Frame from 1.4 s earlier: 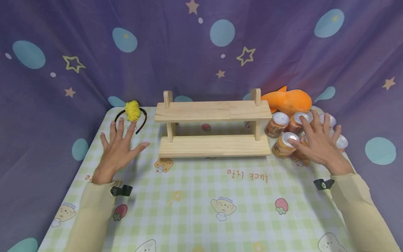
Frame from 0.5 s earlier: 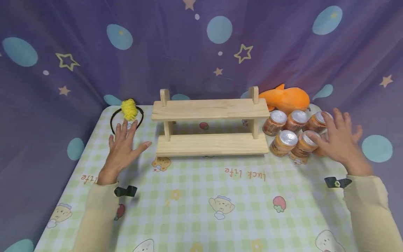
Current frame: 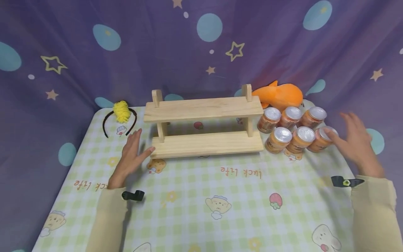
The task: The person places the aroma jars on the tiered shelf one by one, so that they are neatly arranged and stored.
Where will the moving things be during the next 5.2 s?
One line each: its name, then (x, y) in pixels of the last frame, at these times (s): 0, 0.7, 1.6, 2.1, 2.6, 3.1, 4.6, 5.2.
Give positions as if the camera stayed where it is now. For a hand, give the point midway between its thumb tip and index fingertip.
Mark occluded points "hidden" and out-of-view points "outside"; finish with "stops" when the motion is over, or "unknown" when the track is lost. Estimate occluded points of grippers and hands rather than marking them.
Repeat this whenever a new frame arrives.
orange aroma jar with silver lid: (322, 139) (322, 139) (322, 138) (322, 138) (323, 139) (335, 134) (301, 103) (267, 98)
left hand: (142, 137) (149, 143) (151, 146) stops
right hand: (330, 120) (324, 129) (322, 132) (320, 133) (322, 133) (336, 128) (304, 93) (266, 89)

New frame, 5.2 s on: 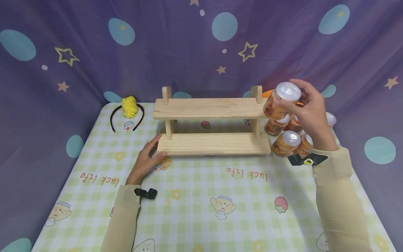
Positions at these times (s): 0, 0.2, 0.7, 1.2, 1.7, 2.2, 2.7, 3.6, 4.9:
orange aroma jar with silver lid: (282, 100) (269, 98) (255, 96) (242, 96) (227, 94) (212, 94) (200, 93) (186, 95) (185, 98)
right hand: (279, 91) (267, 90) (251, 87) (237, 86) (221, 85) (205, 84) (193, 83) (178, 85) (196, 81)

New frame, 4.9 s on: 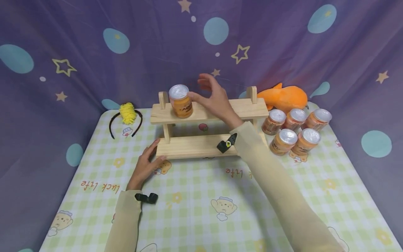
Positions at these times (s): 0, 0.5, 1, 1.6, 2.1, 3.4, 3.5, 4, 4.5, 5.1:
right hand: (190, 85) (213, 83) (234, 83) (265, 90) (287, 96) (312, 122) (311, 123) (306, 130) (305, 132) (303, 133)

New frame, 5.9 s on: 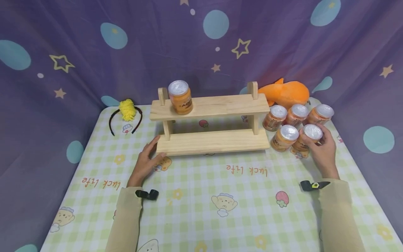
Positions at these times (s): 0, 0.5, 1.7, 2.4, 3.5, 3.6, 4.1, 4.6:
orange aroma jar with silver lid: (307, 138) (307, 139) (324, 122) (310, 110) (266, 96) (262, 95) (246, 91) (232, 90)
right hand: (304, 129) (304, 131) (324, 115) (309, 102) (262, 86) (257, 85) (241, 82) (225, 80)

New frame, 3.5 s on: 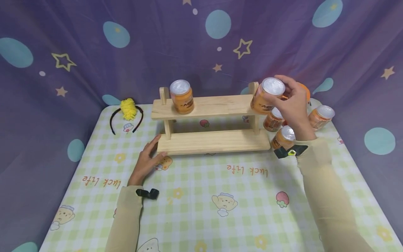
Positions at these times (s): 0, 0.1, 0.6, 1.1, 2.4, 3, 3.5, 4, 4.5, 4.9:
orange aroma jar with silver lid: (268, 96) (263, 95) (248, 91) (233, 90) (216, 96) stops
right hand: (264, 86) (259, 85) (243, 82) (227, 80) (208, 87) (209, 85) (222, 82) (244, 80) (268, 89) (285, 102)

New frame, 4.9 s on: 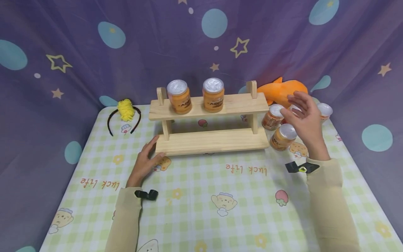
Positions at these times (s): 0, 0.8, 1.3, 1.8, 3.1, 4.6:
orange aroma jar with silver lid: (283, 137) (283, 137) (284, 137) (284, 137) (284, 137) (298, 118)
right hand: (283, 101) (290, 122) (284, 128) (281, 131) (281, 131) (295, 110)

